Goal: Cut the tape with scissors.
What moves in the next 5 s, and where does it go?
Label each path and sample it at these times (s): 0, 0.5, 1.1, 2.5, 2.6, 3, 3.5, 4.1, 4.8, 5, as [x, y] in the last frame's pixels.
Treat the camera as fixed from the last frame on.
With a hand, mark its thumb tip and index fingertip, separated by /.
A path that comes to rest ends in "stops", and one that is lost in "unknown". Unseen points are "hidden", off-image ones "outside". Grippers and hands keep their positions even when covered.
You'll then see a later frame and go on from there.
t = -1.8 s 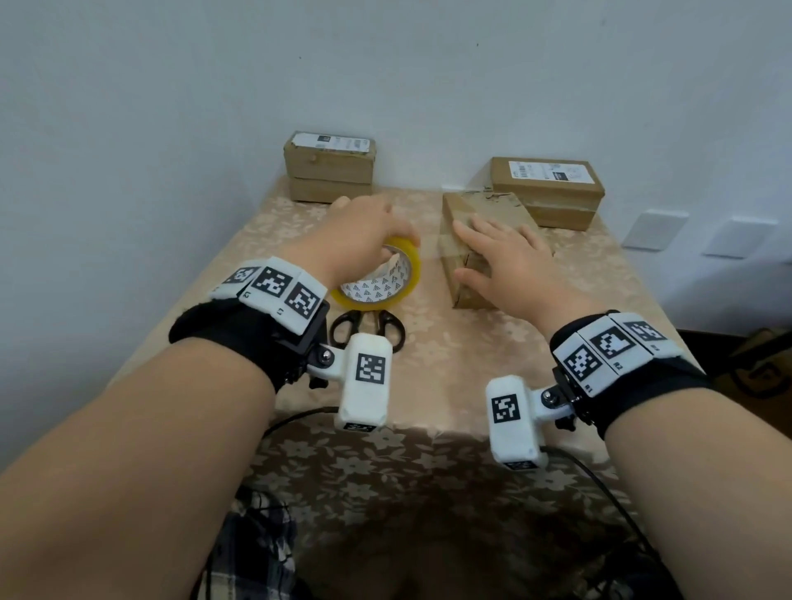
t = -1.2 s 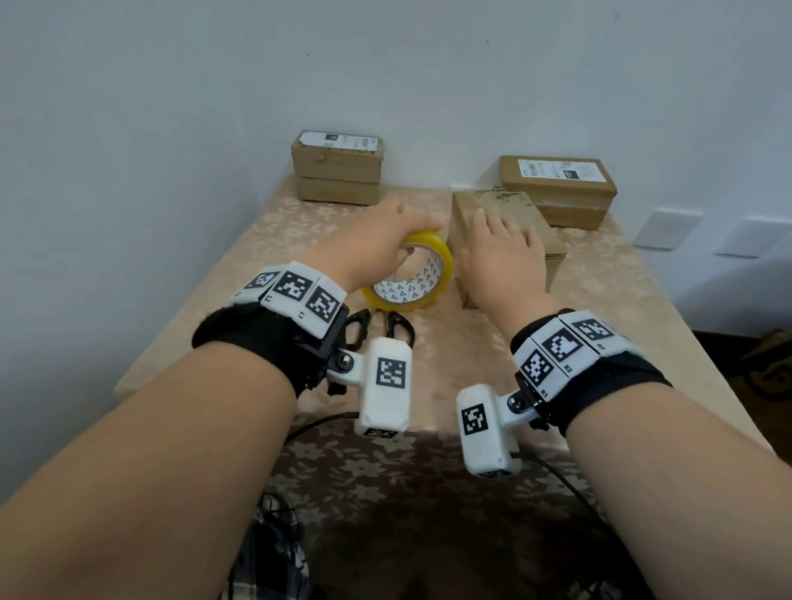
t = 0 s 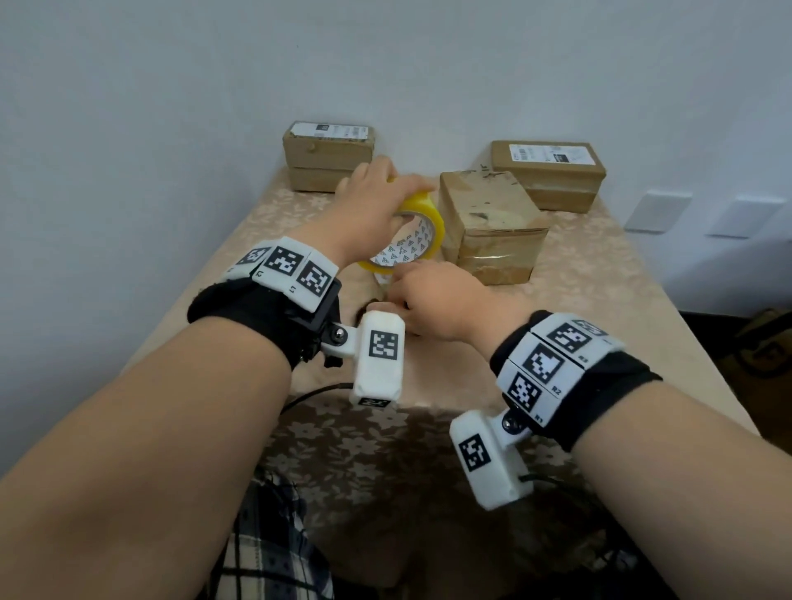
yellow roll of clear tape: [401, 234] [396, 242] [391, 257] [377, 264] [379, 265] [382, 267] [386, 266] [383, 269] [374, 270] [370, 269]
black-handled scissors: [377, 301] [452, 313] [510, 213] [523, 229] [510, 274] [503, 309] [483, 287] [487, 281] [488, 293] [481, 315]
left hand: [410, 209]/[431, 177] [407, 215]/[426, 189] [421, 239]/[415, 206] [426, 240]/[414, 232] [422, 241]/[412, 233] [426, 226]/[408, 228] [426, 225]/[404, 226] [418, 229]/[398, 235] [411, 225]/[393, 239] [404, 220]/[388, 236]
right hand: [374, 307]/[397, 310] [467, 324]/[465, 302] [509, 232]/[518, 208] [491, 210]/[492, 234] [482, 250]/[484, 292] [471, 276]/[484, 335] [450, 252]/[464, 303] [450, 255]/[469, 300] [449, 279]/[474, 316] [438, 317]/[481, 337]

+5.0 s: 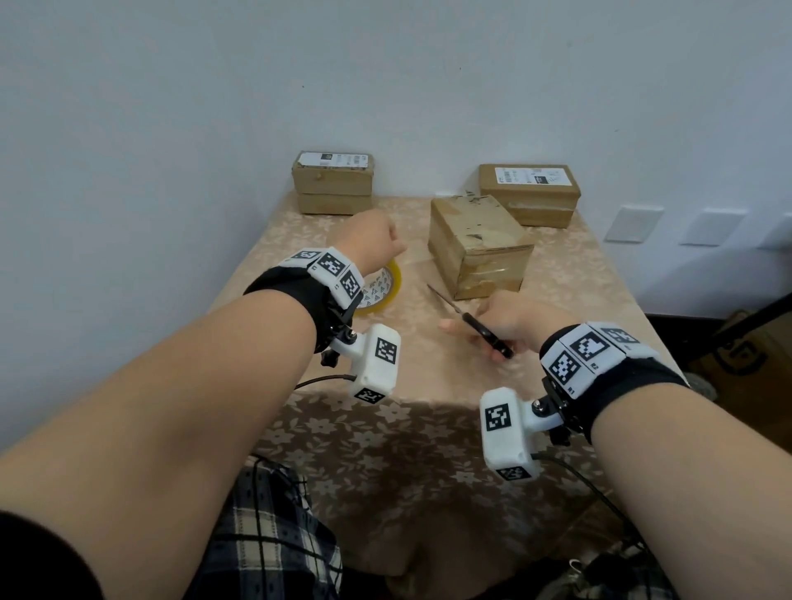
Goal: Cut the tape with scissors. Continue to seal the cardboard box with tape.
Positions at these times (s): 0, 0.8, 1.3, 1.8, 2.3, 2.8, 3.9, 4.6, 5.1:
yellow roll of clear tape: [374, 283] [343, 274] [360, 266] [374, 267] [391, 273] [395, 267] [402, 256] [410, 267] [414, 268]
black-handled scissors: [471, 322] [401, 297] [411, 304] stops
worn cardboard box without label: [480, 245] [480, 245] [471, 245] [488, 259] [491, 264] [499, 274] stops
left hand: [402, 241]/[389, 255] [357, 218]/[357, 225] [378, 213]/[375, 221] [395, 217]/[394, 225] [412, 220]/[411, 227] [420, 219]/[417, 224] [448, 237]/[425, 211] [452, 257]/[438, 231] [456, 257]/[443, 232]
right hand: [433, 324]/[471, 340] [410, 292]/[422, 303] [453, 252]/[462, 229] [471, 273]/[503, 266] [466, 272]/[474, 229] [451, 220]/[479, 232] [473, 189]/[474, 207] [476, 216]/[484, 227] [468, 223]/[458, 208]

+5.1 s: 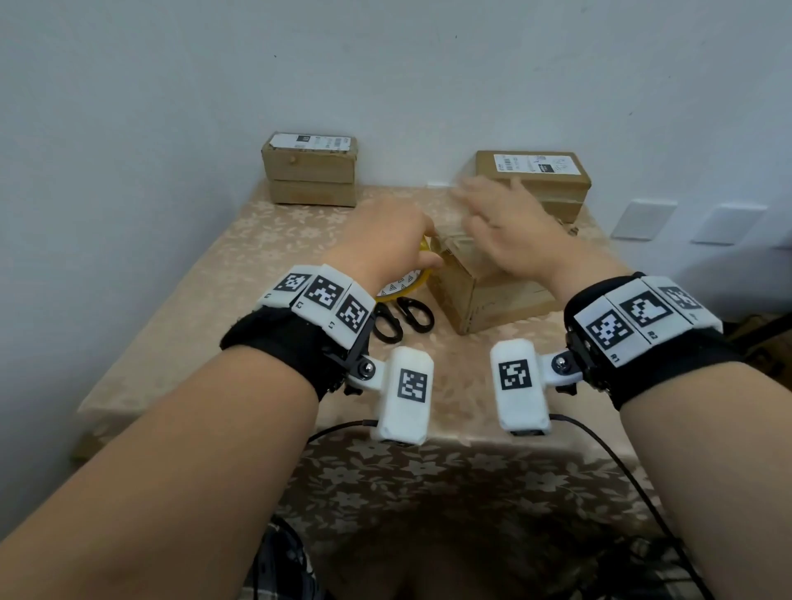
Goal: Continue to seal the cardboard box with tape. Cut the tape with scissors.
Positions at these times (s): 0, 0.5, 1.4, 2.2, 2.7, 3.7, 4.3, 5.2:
yellow roll of clear tape: [398, 268] [386, 259] [354, 276] [364, 268] [362, 267] [361, 264] [367, 257] [360, 266]
black-handled scissors: [397, 310] [397, 310] [397, 310] [397, 310] [397, 310] [397, 310] [390, 315] [478, 240]
left hand: [448, 255]/[433, 226] [407, 252]/[395, 215] [390, 273]/[386, 232] [390, 266]/[390, 220] [390, 260]/[384, 213] [379, 250]/[383, 214] [383, 245]/[386, 205] [386, 248]/[379, 218]
right hand: [464, 215]/[452, 197] [446, 264]/[445, 214] [430, 229]/[441, 241] [441, 250]/[446, 240] [433, 246]/[455, 225] [438, 222]/[437, 222] [384, 319]/[401, 289] [459, 247]/[465, 259]

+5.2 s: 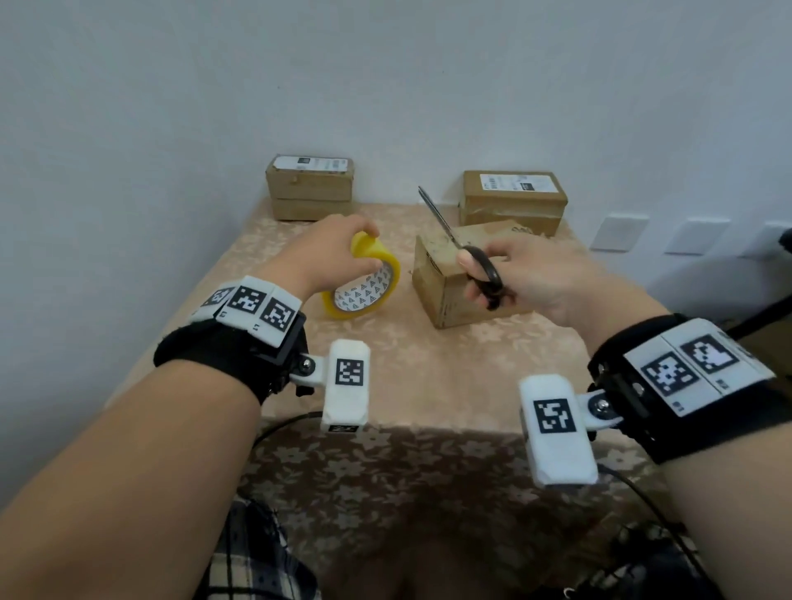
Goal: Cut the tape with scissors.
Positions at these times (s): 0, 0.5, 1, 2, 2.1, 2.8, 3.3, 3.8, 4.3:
yellow roll of clear tape: [360, 276] [362, 284] [362, 285] [355, 287] [357, 291] [351, 298] [352, 301] [348, 299] [335, 293]
black-handled scissors: [465, 251] [437, 294] [466, 316] [439, 303] [440, 303] [447, 305] [446, 302] [443, 304] [475, 303]
left hand: [383, 260]/[376, 233] [395, 245]/[384, 243] [387, 240]/[387, 245] [392, 253]/[381, 259] [389, 261]/[378, 262] [381, 264]/[372, 262] [383, 269]/[373, 269] [381, 268]/[376, 272] [360, 259]/[353, 262]
right hand: [449, 258]/[454, 269] [409, 287]/[426, 322] [427, 292]/[456, 338] [404, 286]/[428, 335] [409, 286]/[431, 334] [418, 305]/[450, 335] [426, 290]/[444, 332] [425, 291]/[437, 337] [443, 286]/[465, 324]

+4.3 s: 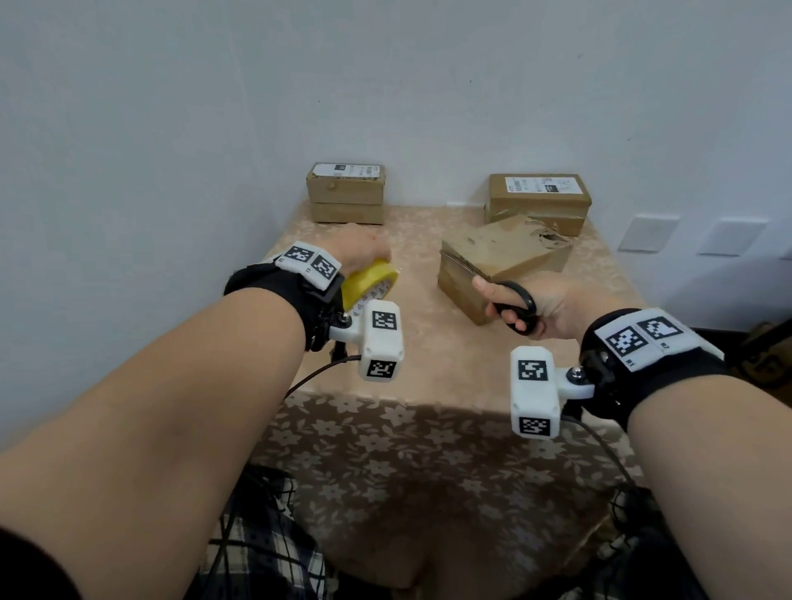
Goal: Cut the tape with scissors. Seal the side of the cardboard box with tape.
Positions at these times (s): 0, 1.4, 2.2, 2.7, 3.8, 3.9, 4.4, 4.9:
yellow roll of clear tape: [368, 286] [399, 296] [363, 282] [391, 285] [373, 289] [373, 289] [372, 290] [359, 287]
black-handled scissors: [495, 294] [494, 327] [425, 326] [435, 326] stops
left hand: [391, 255]/[384, 258] [430, 274]/[426, 275] [390, 251]/[385, 255] [418, 239]/[421, 230] [400, 254]/[395, 256] [401, 256]/[396, 257] [401, 260]/[397, 256] [386, 262]/[380, 254]
right hand: [466, 278]/[486, 315] [491, 349]/[513, 337] [433, 307]/[442, 305] [414, 247]/[419, 254] [412, 241]/[420, 249] [414, 237]/[419, 243] [412, 250]/[409, 246] [417, 237]/[437, 242]

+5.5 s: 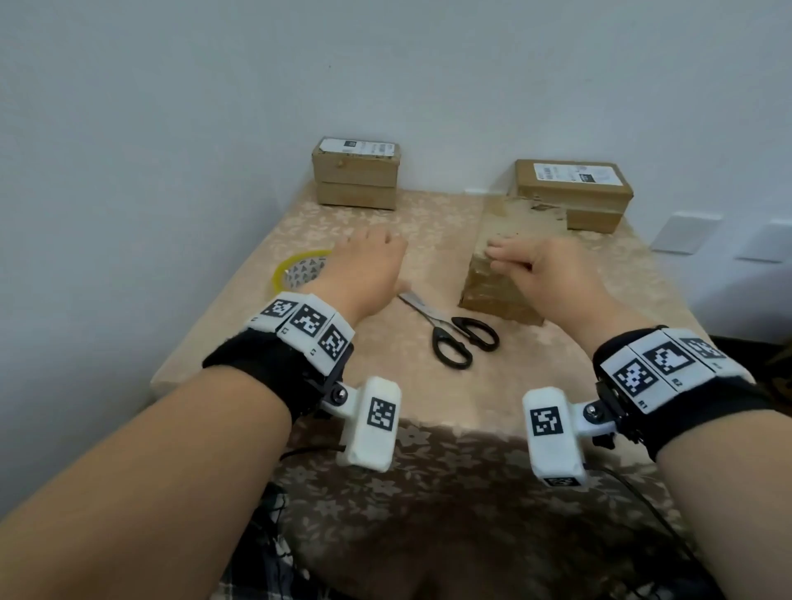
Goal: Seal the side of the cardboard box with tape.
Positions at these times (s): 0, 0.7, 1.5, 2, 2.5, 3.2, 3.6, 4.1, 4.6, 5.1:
yellow roll of clear tape: [312, 280] [319, 284] [319, 284] [319, 284] [319, 284] [319, 284] [319, 284] [319, 284] [315, 284] [412, 206]
worn cardboard box without label: [516, 260] [519, 257] [541, 263] [510, 253] [500, 249] [504, 254] [502, 252] [505, 250] [500, 252] [498, 254]
left hand: [410, 276]/[407, 241] [487, 274]/[497, 250] [526, 269]/[522, 240] [511, 247]/[510, 239] [511, 249]/[504, 244] [502, 238]/[487, 239] [495, 239]/[484, 233] [495, 243]/[496, 232] [369, 302]/[345, 259] [418, 195]/[422, 177]
right hand: [495, 263]/[485, 244] [500, 278]/[507, 227] [577, 248]/[601, 196] [534, 243]/[528, 262] [515, 242]/[525, 251] [517, 223]/[529, 232] [503, 233]/[526, 235] [501, 222]/[533, 228] [479, 240]/[489, 215] [453, 187]/[468, 172]

